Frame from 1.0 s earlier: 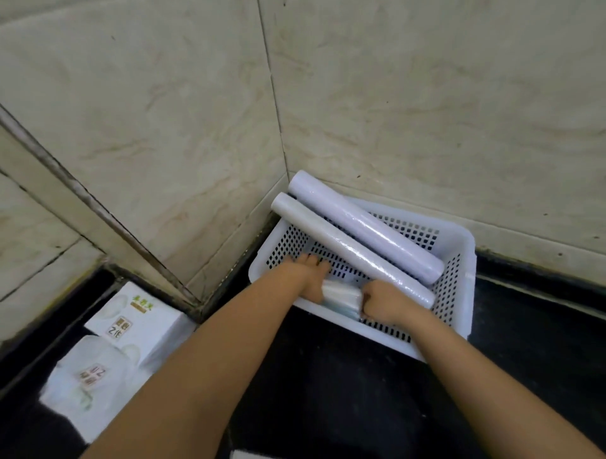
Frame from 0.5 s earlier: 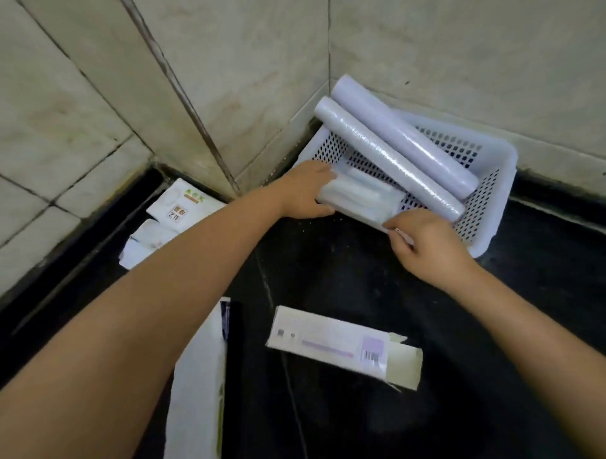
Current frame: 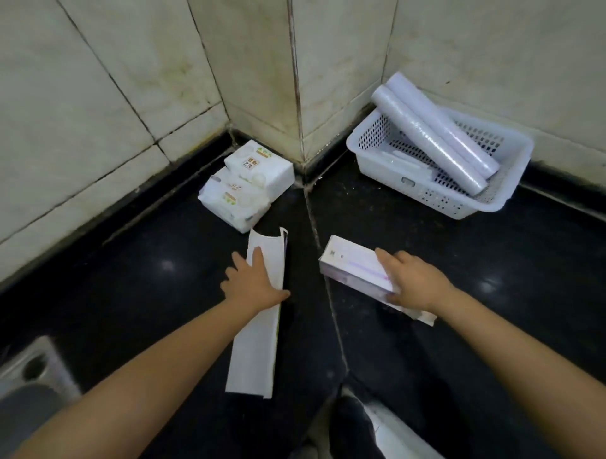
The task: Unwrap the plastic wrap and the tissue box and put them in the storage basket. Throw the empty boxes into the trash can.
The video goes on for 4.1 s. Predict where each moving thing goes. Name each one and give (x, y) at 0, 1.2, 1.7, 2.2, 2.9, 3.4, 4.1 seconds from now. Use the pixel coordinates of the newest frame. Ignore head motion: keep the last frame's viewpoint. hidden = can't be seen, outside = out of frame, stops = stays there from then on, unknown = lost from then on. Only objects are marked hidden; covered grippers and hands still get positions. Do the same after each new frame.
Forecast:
long flattened white box: (259, 317) hidden hidden hidden hidden hidden outside

